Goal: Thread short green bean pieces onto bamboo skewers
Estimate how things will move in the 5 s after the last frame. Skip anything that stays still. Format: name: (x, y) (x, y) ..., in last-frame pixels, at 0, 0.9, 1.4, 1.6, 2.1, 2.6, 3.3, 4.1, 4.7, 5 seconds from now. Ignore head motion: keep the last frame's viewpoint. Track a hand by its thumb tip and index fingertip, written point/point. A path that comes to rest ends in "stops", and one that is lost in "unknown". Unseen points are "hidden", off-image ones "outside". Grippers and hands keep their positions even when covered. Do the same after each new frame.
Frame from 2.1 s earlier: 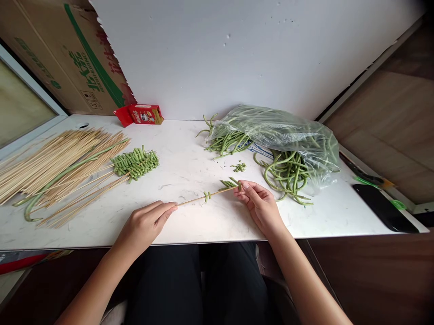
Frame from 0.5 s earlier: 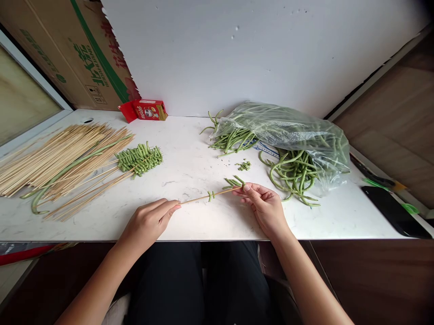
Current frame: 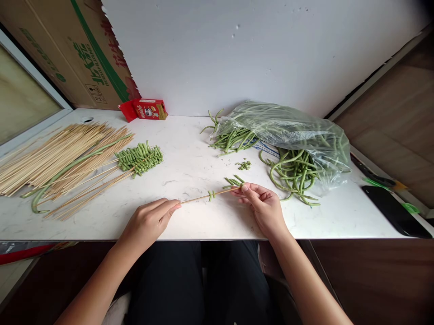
bamboo skewer with bean pieces: (210, 195) (211, 198) (214, 200) (213, 199) (206, 184) (206, 184) (211, 193) stops
short green bean piece: (241, 187) (230, 193) (220, 199) (220, 198) (211, 182) (211, 182) (216, 192) stops
short green bean piece: (239, 179) (239, 179) (239, 179) (239, 179) (239, 179) (237, 178) (250, 182) stops
right hand: (244, 186)/(239, 187) (231, 192)/(228, 195) (221, 197)/(220, 200) (223, 196)/(220, 198) (237, 190)/(233, 184) (238, 181)/(238, 180) (252, 182)/(244, 182) (252, 182)/(242, 183) (252, 185)/(247, 183) (252, 185)/(248, 187)

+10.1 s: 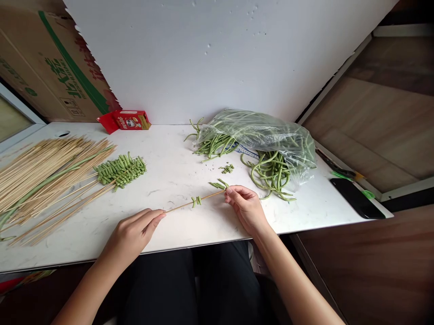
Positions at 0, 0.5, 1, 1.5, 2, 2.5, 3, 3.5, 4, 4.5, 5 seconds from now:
short green bean piece: (226, 190) (225, 190) (217, 194) (213, 195) (227, 185) stops
right hand: (227, 190)/(226, 191) (225, 190)/(224, 193) (217, 195)/(218, 199) (214, 198)/(213, 197) (229, 187)/(226, 185) (229, 186)/(226, 185) (229, 185)/(226, 185) (228, 186)/(225, 186) (226, 188)/(224, 188) (225, 187)/(224, 188) (229, 185)/(226, 188)

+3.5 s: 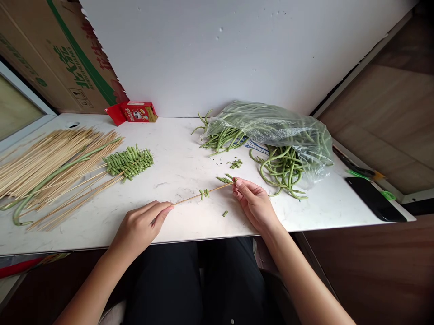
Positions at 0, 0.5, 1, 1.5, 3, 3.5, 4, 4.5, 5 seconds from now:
short green bean piece: (235, 181) (233, 182) (233, 183) (236, 182) (233, 185) (233, 185) (231, 186) (230, 187) (222, 193)
right hand: (238, 182)/(234, 181) (235, 183)/(233, 183) (235, 182)/(233, 183) (239, 181)/(236, 183) (234, 185)/(233, 187) (234, 186)/(232, 186) (232, 186)/(231, 188) (231, 189)/(230, 190) (221, 192)/(221, 197)

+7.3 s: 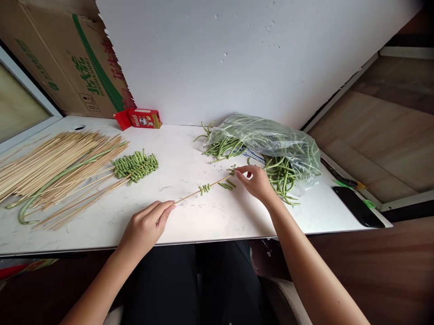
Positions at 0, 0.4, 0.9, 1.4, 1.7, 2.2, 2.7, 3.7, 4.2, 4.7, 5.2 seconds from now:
bamboo skewer with bean pieces: (203, 189) (205, 191) (207, 195) (209, 200) stops
short green bean piece: (206, 188) (209, 191) (211, 194) (213, 199) stops
short green bean piece: (209, 187) (211, 190) (214, 192) (216, 198) stops
short green bean piece: (231, 183) (232, 184) (241, 186) (243, 189) (242, 188) (242, 189) (241, 189) (237, 191) stops
left hand: (170, 209)/(175, 205) (170, 211)/(176, 207) (171, 212)/(177, 208) (174, 213)/(180, 209) (174, 213)/(180, 210) (174, 213)/(179, 209) (173, 214)/(179, 211) stops
right hand: (235, 172)/(234, 173) (231, 184)/(232, 186) (245, 188)/(240, 187) (244, 190)/(240, 192) (244, 190)/(239, 192) (243, 191)/(239, 193) (242, 190)/(238, 193) (238, 193)/(238, 193) (237, 194)/(237, 193) (240, 191)/(239, 193) (237, 194)/(237, 196)

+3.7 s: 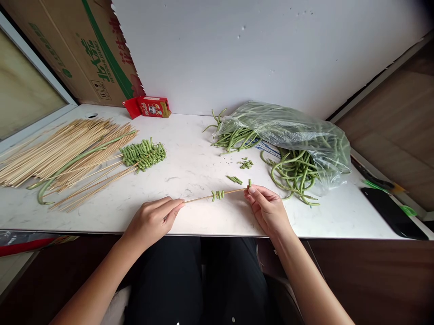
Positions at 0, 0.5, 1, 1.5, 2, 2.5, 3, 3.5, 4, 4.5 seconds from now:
right hand: (250, 188)/(250, 189) (248, 190)/(248, 189) (252, 186)/(250, 189) (249, 189)/(247, 191) (249, 190)/(247, 192) (253, 190)/(250, 187) (259, 182)/(251, 183) (253, 189)/(249, 188) (248, 192)/(246, 192) (249, 192)/(245, 188)

